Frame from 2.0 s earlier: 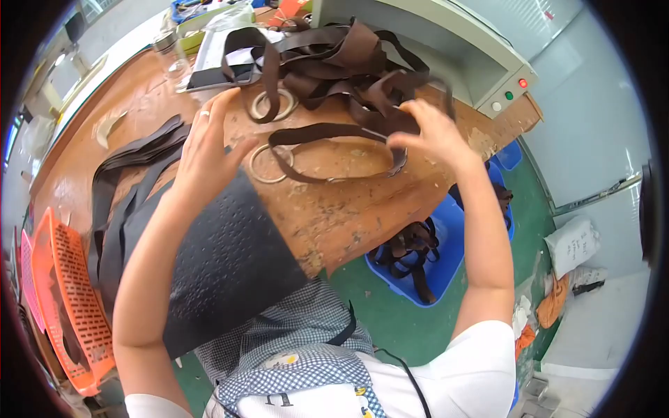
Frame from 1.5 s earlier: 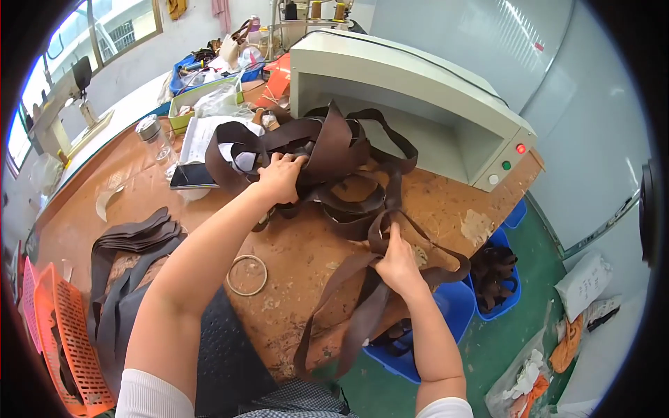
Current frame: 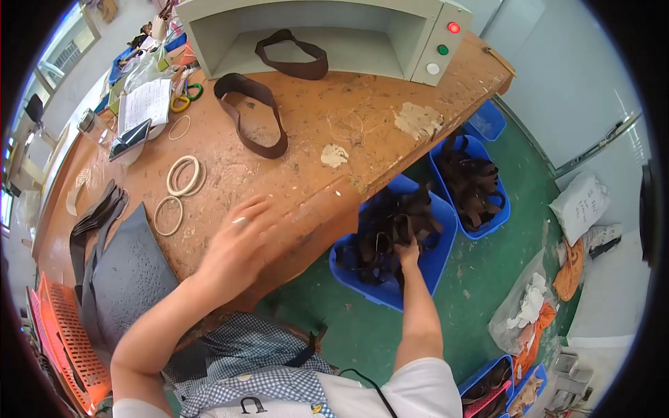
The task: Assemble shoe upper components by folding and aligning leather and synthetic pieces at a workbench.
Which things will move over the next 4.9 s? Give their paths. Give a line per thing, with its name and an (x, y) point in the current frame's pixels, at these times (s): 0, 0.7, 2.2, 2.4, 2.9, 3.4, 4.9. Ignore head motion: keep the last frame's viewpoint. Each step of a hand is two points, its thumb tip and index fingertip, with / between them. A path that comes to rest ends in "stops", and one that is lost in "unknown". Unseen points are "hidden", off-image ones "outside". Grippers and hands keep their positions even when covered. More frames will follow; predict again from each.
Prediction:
bunch of brown leather loops: (389, 234) (157, 338) stops
brown leather loop: (251, 115) (251, 115) (187, 310) (169, 304) (180, 317) (181, 311) (364, 157)
brown leather loop: (292, 54) (285, 53) (212, 102) (212, 102) (212, 102) (212, 102) (363, 115)
left hand: (266, 246)/(279, 226) (174, 292)/(169, 281) (143, 309)/(134, 296) (143, 325)/(127, 319) (139, 300)/(135, 293) (145, 290)/(143, 292) (146, 308)/(136, 296)
right hand: (394, 247)/(412, 234) (285, 77)/(303, 47) (175, 294)/(167, 289) (165, 288)/(156, 280) (164, 293)/(170, 292) (166, 284)/(164, 277) (383, 140)/(396, 135)

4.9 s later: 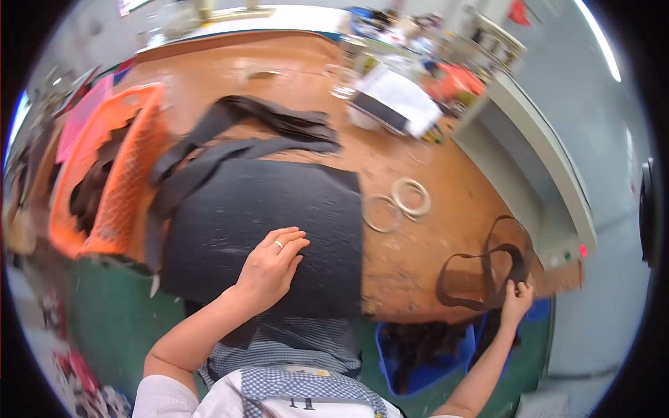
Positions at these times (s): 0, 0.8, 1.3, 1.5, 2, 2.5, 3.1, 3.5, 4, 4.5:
cream tape roll: (411, 195) (411, 195) (435, 182) (447, 170) (439, 162) (431, 153) stops
thin tape ring: (382, 213) (382, 213) (420, 201) (441, 175) hidden hidden hidden hidden hidden hidden
long dark gray strip: (214, 159) (214, 159) (214, 159) (214, 159) (214, 159) (214, 159) (214, 159) (190, 178) (207, 220) (256, 238)
left hand: (295, 259)/(304, 244) (253, 272)/(258, 260) (258, 276)/(261, 267) (265, 278)/(267, 266) (264, 277)/(264, 265) (278, 273)/(276, 260) (242, 293)/(242, 285) (160, 216)/(154, 209) (170, 228)/(177, 227) (218, 241)/(215, 236)
right hand: (509, 283)/(515, 284) (448, 229)/(456, 217) (430, 193)/(435, 190) (452, 164)/(451, 164) (408, 143)/(417, 131) (392, 105)/(386, 111) outside outside (231, 333)/(226, 319) (269, 233)/(253, 237)

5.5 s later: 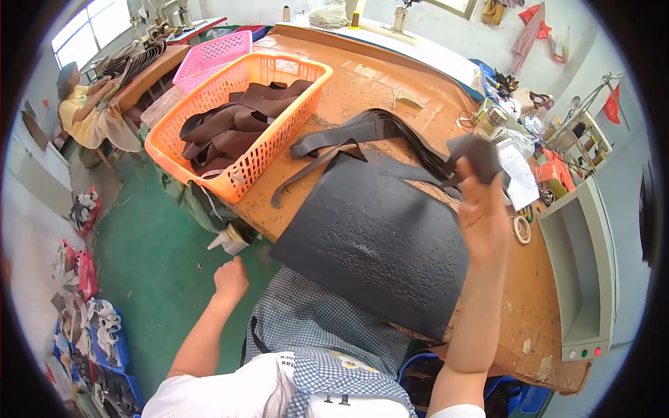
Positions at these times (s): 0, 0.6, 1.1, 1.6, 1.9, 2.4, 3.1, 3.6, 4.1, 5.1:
long dark gray strip: (473, 162) (406, 248) (403, 244) (407, 244) (426, 254) (425, 266) (414, 263) (448, 295) (417, 321) (398, 303)
brown shoe upper with white patch: hidden hidden hidden (273, 91) (273, 91) (302, 92) (348, 61) (361, 225) (335, 232) (364, 251)
brown shoe upper with white patch: hidden hidden hidden hidden hidden hidden (317, 124) (388, 154) stops
left hand: (242, 269)/(239, 266) (389, 272)/(380, 269) (379, 263)/(368, 270) (366, 255)/(365, 266) (309, 160)/(313, 167) (299, 115)/(293, 105) (394, 32)/(403, 44) (354, 283)/(361, 270) (354, 278)/(358, 262) (355, 279)/(355, 270)
right hand: (498, 175)/(475, 159) (395, 275)/(398, 269) (383, 270)/(388, 256) (372, 275)/(373, 262) (392, 278)/(396, 269) (387, 282)/(388, 274) (382, 279)/(383, 275) (441, 308)/(444, 304) (424, 337)/(414, 325) (373, 283)/(371, 265)

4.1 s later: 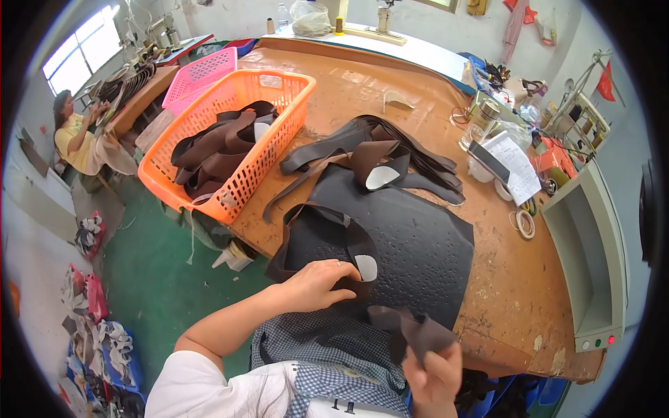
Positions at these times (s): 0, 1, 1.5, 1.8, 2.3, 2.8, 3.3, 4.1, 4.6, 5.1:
long dark gray strip: (420, 332) (400, 312) (355, 307) (360, 263) (367, 338) (367, 342) (370, 342) (371, 345) hidden hidden
brown shoe upper with white patch: (329, 251) (357, 270) (348, 226) (412, 313) (382, 281) (387, 283) (389, 281) (384, 283) (383, 284) (374, 284)
left hand: (352, 295)/(355, 278) (350, 298)/(350, 289) (361, 238)/(367, 231) (370, 349)/(379, 346) (355, 297)/(360, 286) (368, 294)/(376, 273) (369, 291)/(376, 276) (365, 293)/(371, 283) (358, 293)/(356, 285) (355, 300)/(352, 294)
right hand: (421, 356)/(411, 342) (371, 299)/(369, 281) (352, 317)/(343, 307) (368, 288)/(362, 269) (381, 303)/(381, 284) (387, 303)/(384, 285) (386, 303)/(385, 286) (384, 306)/(380, 287) (380, 301)/(383, 284) (384, 296)/(386, 283)

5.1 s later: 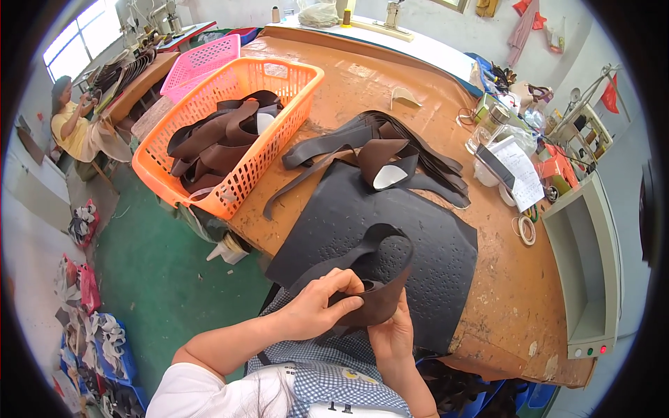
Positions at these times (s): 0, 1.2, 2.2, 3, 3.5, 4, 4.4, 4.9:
long dark gray strip: hidden hidden hidden (343, 220) (332, 238) stops
brown shoe upper with white patch: (378, 287) (387, 288) (373, 299) (412, 271) (400, 283) stops
left hand: (359, 304)/(356, 297) (347, 318)/(358, 300) (350, 312)/(355, 297) (379, 285)/(383, 277) (356, 297)/(357, 290) (359, 294)/(357, 285) (367, 293)/(364, 280) (366, 295)/(372, 278)
right hand: (387, 298)/(389, 285) (379, 291)/(387, 280) (378, 296)/(381, 290) (421, 278)/(421, 265) (406, 287)/(409, 278) (402, 280)/(411, 273) (390, 281)/(396, 272) (403, 281)/(405, 272)

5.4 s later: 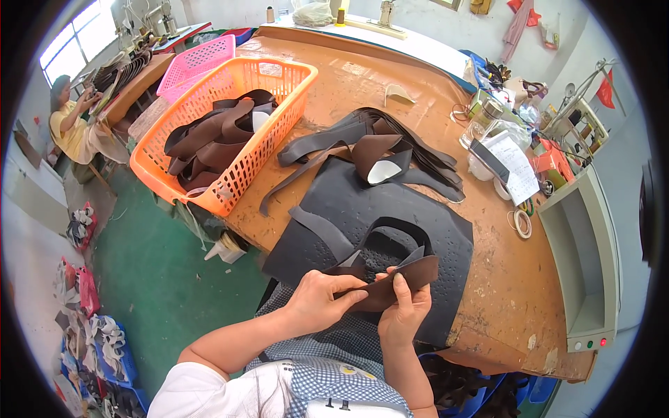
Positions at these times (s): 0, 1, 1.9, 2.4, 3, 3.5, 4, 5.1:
long dark gray strip: (327, 234) (321, 239) (319, 240) (321, 242) (325, 242) (333, 241) (387, 290) (437, 289)
brown shoe upper with white patch: (392, 280) (399, 277) (398, 276) (404, 275) (408, 281) (400, 291) (390, 255) (372, 225)
left hand: (361, 296)/(363, 285) (354, 298)/(361, 278) (353, 299)/(360, 278) (358, 298)/(364, 271) (358, 303)/(372, 279) (371, 306)/(378, 275) (362, 263)/(361, 267) (426, 287)/(422, 277)
right hand: (399, 277)/(404, 269) (432, 261)/(433, 249) (434, 262)/(434, 251) (434, 268)/(423, 248) (426, 275)/(421, 253) (403, 282)/(387, 260) (405, 275)/(401, 261) (478, 266)/(474, 254)

